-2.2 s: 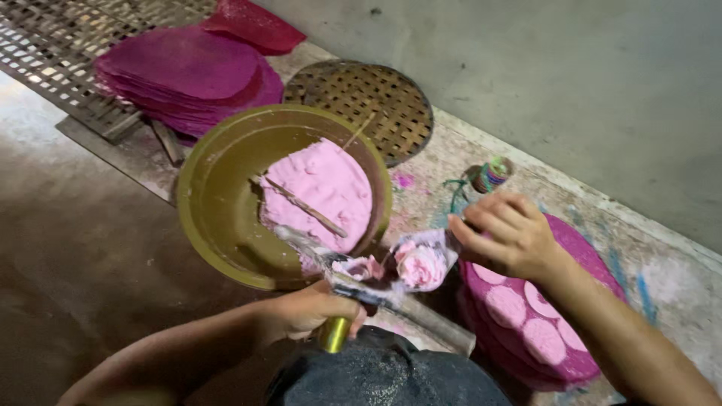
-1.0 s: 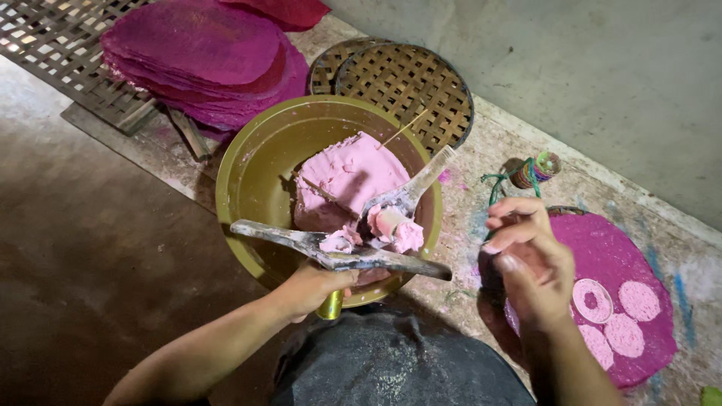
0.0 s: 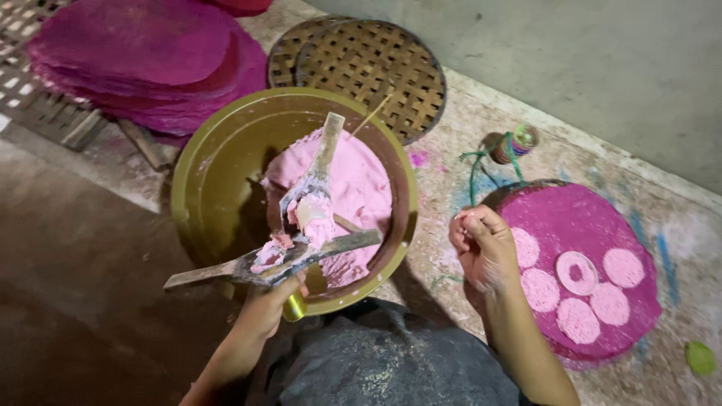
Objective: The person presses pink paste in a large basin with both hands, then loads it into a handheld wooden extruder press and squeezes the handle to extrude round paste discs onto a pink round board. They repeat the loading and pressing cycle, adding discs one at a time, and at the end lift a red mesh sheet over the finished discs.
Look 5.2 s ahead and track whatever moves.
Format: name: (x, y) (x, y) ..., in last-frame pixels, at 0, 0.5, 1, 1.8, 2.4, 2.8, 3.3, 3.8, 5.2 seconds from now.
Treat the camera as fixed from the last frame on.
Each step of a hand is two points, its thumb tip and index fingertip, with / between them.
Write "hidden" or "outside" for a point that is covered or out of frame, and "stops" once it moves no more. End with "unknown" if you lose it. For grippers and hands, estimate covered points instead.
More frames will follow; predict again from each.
wooden extruder press with brass nozzle: (291, 237) (265, 236) (213, 235) (219, 238) (269, 223) (294, 213) (240, 170) (253, 174) (276, 192)
long flat spatula knife: (347, 224) (347, 224) (323, 204) (324, 237) (378, 212) (354, 218) (326, 224) (339, 209) (298, 209)
left hand: (300, 277)/(299, 266) (280, 276)/(278, 265) (251, 254)/(247, 244) (256, 243)/(241, 236) (280, 227)/(262, 197) (301, 228)/(295, 199) (265, 187)/(231, 150) (265, 185)/(222, 144) (285, 212)/(271, 170)
right hand: (469, 217)/(468, 224) (419, 237)/(401, 222) (328, 213)/(330, 199) (362, 253)/(354, 248) (406, 215)/(384, 211) (350, 233)/(328, 214) (354, 247)/(335, 219) (375, 220)/(362, 207) (356, 217)/(332, 198)

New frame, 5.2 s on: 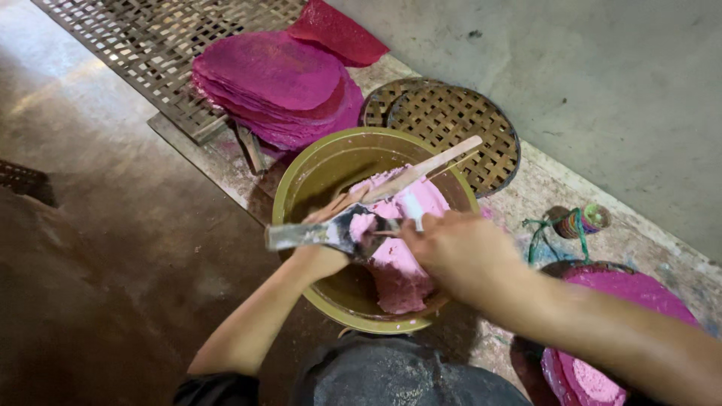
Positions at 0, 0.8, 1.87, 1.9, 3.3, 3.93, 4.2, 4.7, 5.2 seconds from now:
wooden extruder press with brass nozzle: (363, 214) (333, 177) (602, 400) outside (707, 387) (709, 398) outside outside outside
long flat spatula knife: (386, 232) (393, 211) (407, 255) stops
white ring mold: (643, 371) (643, 371) (643, 371) (643, 371) (643, 371) (643, 371) (656, 379) (661, 380) (666, 382)
left hand: (365, 234)/(364, 194) (344, 209)/(332, 174) outside/(557, 375) outside/(569, 383) (677, 279)/(701, 293) (612, 361)/(607, 336) (617, 375)/(659, 370) (615, 394)/(649, 370) (618, 365)/(613, 360)
right hand: (439, 250)/(420, 229) (405, 243)/(394, 215) outside outside outside outside outside outside outside

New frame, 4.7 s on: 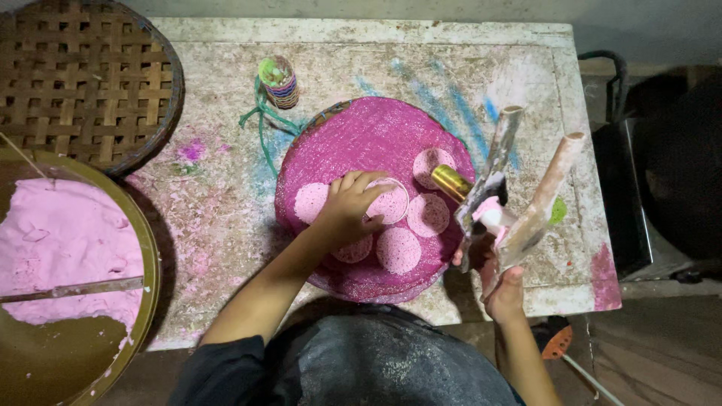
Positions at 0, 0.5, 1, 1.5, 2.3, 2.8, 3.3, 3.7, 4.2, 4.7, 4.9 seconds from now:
wooden extruder press with brass nozzle: (499, 209) (513, 216) (511, 222) (510, 221) (517, 219) (512, 216) (473, 218) (449, 206) (348, 195) (341, 190) (340, 175)
white ring mold: (386, 201) (386, 202) (388, 201) (390, 200) (379, 183) (288, 205) (288, 205) (301, 218) (315, 212) stops
left hand: (384, 226)/(393, 188) (379, 197)/(376, 194) (378, 199)/(375, 195) (362, 205)/(380, 183) (375, 205)/(362, 139) (292, 167)/(300, 154) (303, 235)/(302, 198) (332, 232)/(322, 190) (240, 127)/(266, 131) (249, 133)/(264, 143) (249, 111)/(266, 125)
right hand: (522, 272)/(480, 231) (532, 275)/(484, 240) (527, 279)/(483, 245) (524, 279)/(482, 245) (529, 279)/(484, 241) (525, 280)/(480, 242) (494, 280)/(452, 241) (471, 253)/(445, 242) (398, 200)/(409, 237) (376, 205)/(400, 223) (375, 194)/(393, 203)

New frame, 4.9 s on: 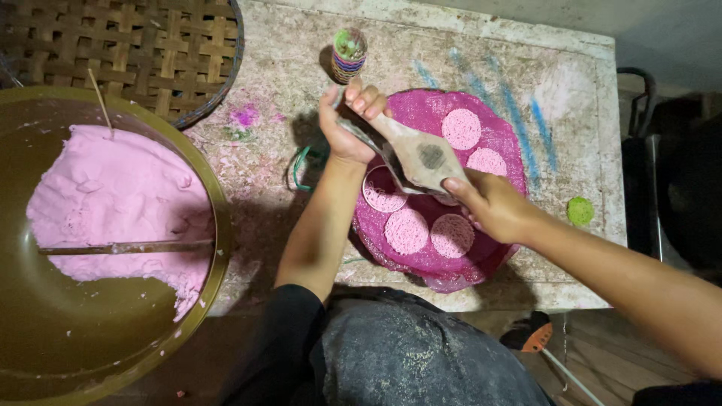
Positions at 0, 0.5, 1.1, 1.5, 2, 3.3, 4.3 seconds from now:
wooden extruder press with brass nozzle: (413, 158) (402, 169) (395, 149) (473, 154) (513, 184) (293, 338) outside
long flat spatula knife: (126, 248) (126, 248) (126, 248) (126, 248) (126, 248) (126, 248) (120, 265)
white ring mold: (385, 189) (385, 189) (385, 189) (386, 187) (386, 186) (403, 137) (403, 137)
left hand: (331, 83)/(347, 99) (321, 94)/(340, 109) (311, 74)/(346, 85) (379, 211)/(379, 151) (379, 212)/(383, 156) (216, 405)/(224, 356) outside
right hand: (448, 180)/(451, 190) (438, 185)/(446, 212) (430, 173)/(425, 167) (503, 213)/(462, 193) (532, 236)/(490, 208) (400, 322)/(384, 299) (149, 247)/(131, 240)

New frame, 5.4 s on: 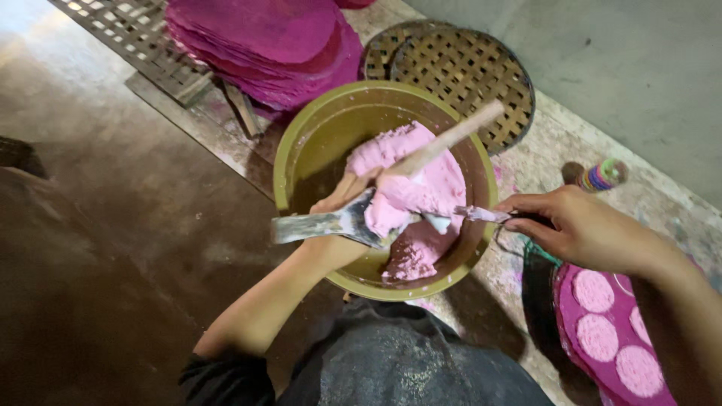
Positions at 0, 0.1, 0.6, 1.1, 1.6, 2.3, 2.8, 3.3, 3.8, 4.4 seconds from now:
wooden extruder press with brass nozzle: (378, 203) (381, 201) (374, 189) (342, 152) (358, 143) (354, 171) (344, 162) (375, 191) (337, 138) (324, 127)
long flat spatula knife: (468, 213) (461, 205) (425, 203) (390, 201) (397, 206) (420, 210) (431, 192) (403, 216) (393, 226) (388, 231)
left hand: (386, 219)/(377, 177) (388, 218)/(384, 182) (372, 209)/(376, 181) (362, 169)/(345, 126) (366, 165)/(360, 127) (366, 205)/(361, 153) (365, 189)/(361, 144) (371, 208)/(372, 174) (351, 164)/(343, 134) (346, 164)/(345, 159)
right hand: (510, 228)/(493, 215) (508, 216)/(483, 201) (432, 226)/(411, 205) (411, 228)/(402, 191) (416, 227)/(411, 197) (485, 234)/(475, 214) (497, 230)/(484, 209) (451, 236)/(437, 219) (415, 247)/(404, 213) (432, 252)/(420, 219)

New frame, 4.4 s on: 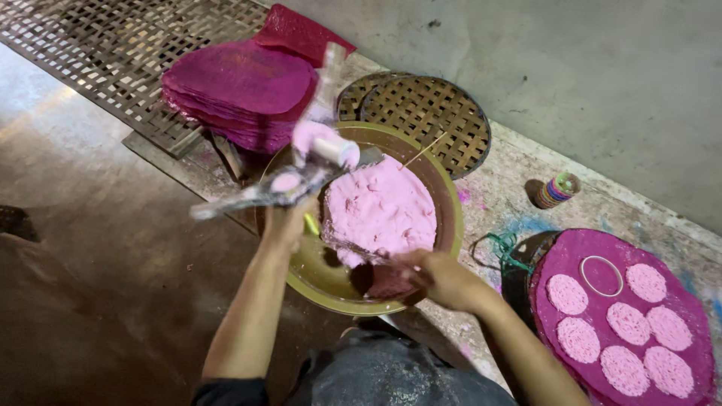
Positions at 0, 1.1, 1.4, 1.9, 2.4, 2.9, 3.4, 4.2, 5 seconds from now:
wooden extruder press with brass nozzle: (300, 164) (595, 373) (663, 355) (703, 396) (651, 360) (650, 365) outside (684, 351) (634, 312)
long flat spatula knife: (367, 254) (398, 266) stops
white ring mold: (601, 276) (601, 276) (601, 276) (601, 276) (601, 276) (581, 294) (565, 309) (607, 288) (607, 288)
round board with pink mesh: (618, 318) (618, 318) (618, 318) (582, 319) (615, 324) (620, 321) stops
left hand: (322, 195)/(322, 192) (586, 394)/(587, 371) (612, 342)/(646, 317) (565, 241)/(560, 234) (563, 307)/(570, 264) (610, 312)/(619, 276) (556, 298)/(560, 277) (645, 246)/(680, 240) (576, 223)/(594, 222)
right hand: (409, 269)/(395, 240) outside/(642, 360) outside/(644, 405) outside outside outside outside outside (687, 340)/(638, 357)

